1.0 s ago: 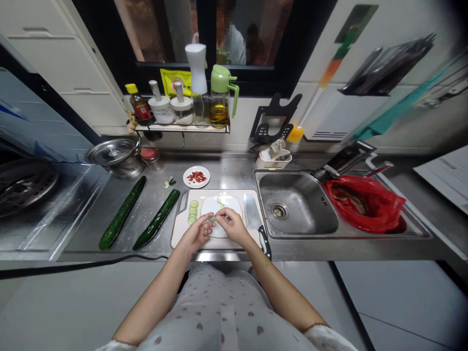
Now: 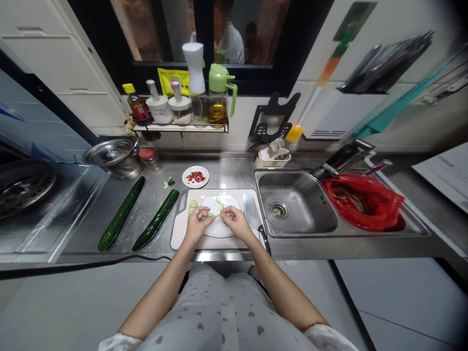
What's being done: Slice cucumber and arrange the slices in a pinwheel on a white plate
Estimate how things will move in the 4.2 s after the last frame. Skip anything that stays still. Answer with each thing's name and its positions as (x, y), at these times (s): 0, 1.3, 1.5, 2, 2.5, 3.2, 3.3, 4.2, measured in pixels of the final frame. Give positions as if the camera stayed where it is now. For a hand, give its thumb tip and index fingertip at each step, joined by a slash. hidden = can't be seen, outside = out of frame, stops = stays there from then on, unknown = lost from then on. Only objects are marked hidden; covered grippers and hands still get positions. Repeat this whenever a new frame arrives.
thin cucumber slice: (212, 214) (220, 206) stops
left hand: (215, 216)/(209, 210) (216, 204)/(215, 203) (216, 204)/(216, 202) (216, 203)/(215, 202) (219, 201)/(215, 202) (219, 201)/(216, 202) (219, 201)/(216, 201) (206, 206)/(205, 207)
right hand: (221, 215)/(222, 214) (224, 202)/(223, 202) (225, 201)/(224, 201) (225, 201)/(224, 200) (228, 200)/(228, 201) (228, 200)/(229, 201) (228, 200)/(229, 201) (221, 217)/(221, 220)

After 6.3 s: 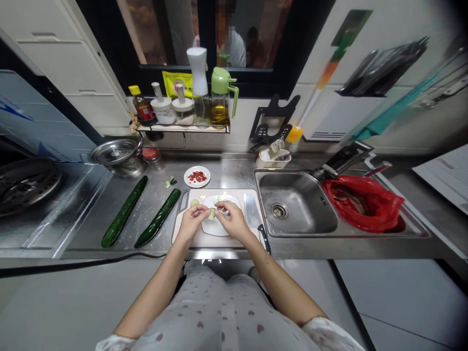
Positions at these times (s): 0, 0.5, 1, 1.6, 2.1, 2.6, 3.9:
thin cucumber slice: (212, 214) (215, 212) (215, 210) (223, 216) (228, 216) (230, 216) (232, 212)
left hand: (210, 210)/(208, 211) (209, 206)/(211, 209) (216, 210)/(211, 202) (224, 218)/(221, 211) (227, 220)/(228, 212) (228, 219)/(230, 213) (231, 212)/(233, 208)
right hand: (217, 211)/(215, 207) (219, 209)/(218, 211) (219, 213)/(218, 216) (229, 221)/(227, 223) (234, 221)/(233, 223) (235, 221)/(234, 221) (236, 219)/(235, 217)

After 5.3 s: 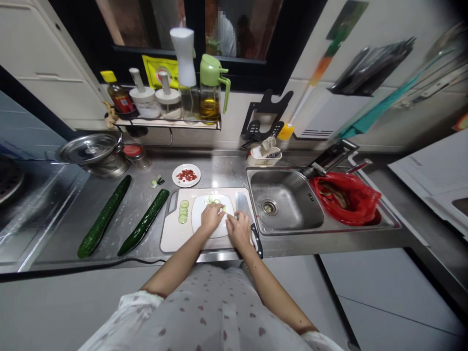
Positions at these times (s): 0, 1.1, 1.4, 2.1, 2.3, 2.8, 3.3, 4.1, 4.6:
thin cucumber slice: (182, 219) (182, 219) (182, 219) (177, 223) (176, 221) (195, 214) (203, 215) (206, 209) (215, 208)
left hand: (223, 211)/(224, 207) (204, 207)/(204, 204) (180, 212)/(179, 209) (183, 220)/(178, 219) (182, 220)/(179, 218) (194, 213)/(192, 209) (198, 209)/(200, 208) (208, 214)/(204, 204) (215, 213)/(209, 209)
right hand: (228, 220)/(227, 216) (231, 221)/(229, 218) (230, 221)/(227, 218) (227, 221)/(224, 219) (227, 221)/(223, 219) (213, 214)/(209, 208) (208, 211)/(207, 213) (212, 213)/(212, 214) (222, 208)/(222, 209)

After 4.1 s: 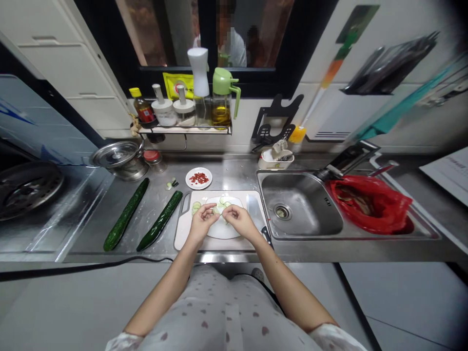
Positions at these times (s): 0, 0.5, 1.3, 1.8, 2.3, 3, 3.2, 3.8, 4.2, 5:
thin cucumber slice: (218, 210) (227, 210) (235, 212) stops
left hand: (220, 214)/(216, 205) (226, 214)/(221, 211) (231, 217)/(232, 215) (232, 217)/(232, 213) (237, 214)/(235, 213) stops
right hand: (223, 214)/(224, 214) (233, 210)/(233, 211) (239, 210)/(238, 212) (241, 211)/(239, 210) (245, 207)/(244, 206) (241, 218)/(238, 217) (240, 218)/(237, 216) (244, 216)/(242, 215) (245, 215)/(241, 214) (246, 213)/(245, 215)

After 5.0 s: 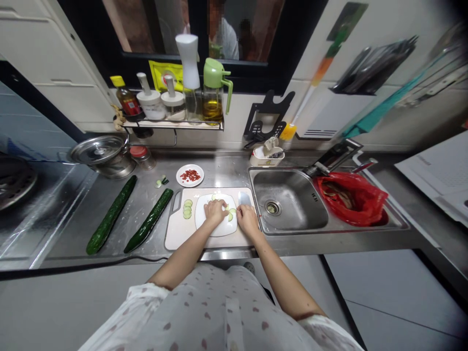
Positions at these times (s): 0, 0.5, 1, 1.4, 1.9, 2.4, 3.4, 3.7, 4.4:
left hand: (228, 211)/(225, 208) (227, 210)/(224, 208) (227, 213)/(226, 215) (226, 217)/(227, 217) (225, 217)/(226, 216) (208, 220)/(209, 219) (187, 215)/(182, 215) (187, 215)/(182, 215) (190, 209)/(188, 208)
right hand: (238, 210)/(237, 212) (234, 212)/(233, 212) (232, 213)/(230, 213) (231, 212)/(230, 213) (231, 211)/(230, 212) (233, 220)/(229, 220) (228, 225)/(225, 225) (227, 226)/(224, 226) (226, 222)/(222, 222)

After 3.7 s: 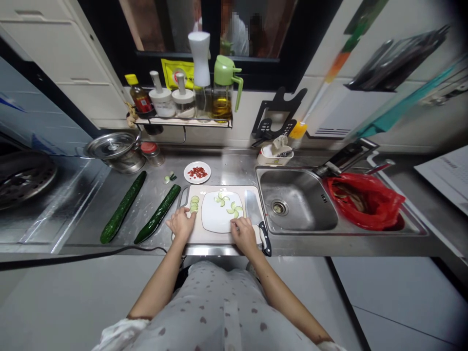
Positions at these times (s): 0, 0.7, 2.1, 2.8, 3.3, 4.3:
thin cucumber slice: (192, 211) (197, 207) (219, 204) (221, 205) (221, 210) (220, 220)
left hand: (194, 211)/(189, 211) (198, 205)/(195, 204) (218, 206)/(215, 200) (219, 208)/(218, 199) (219, 212)/(217, 207) (217, 218)/(217, 214)
right hand: (233, 223)/(229, 224) (232, 219)/(228, 219) (225, 210)/(220, 209) (225, 211)/(224, 213) (225, 215)/(223, 217) (225, 224)/(223, 223)

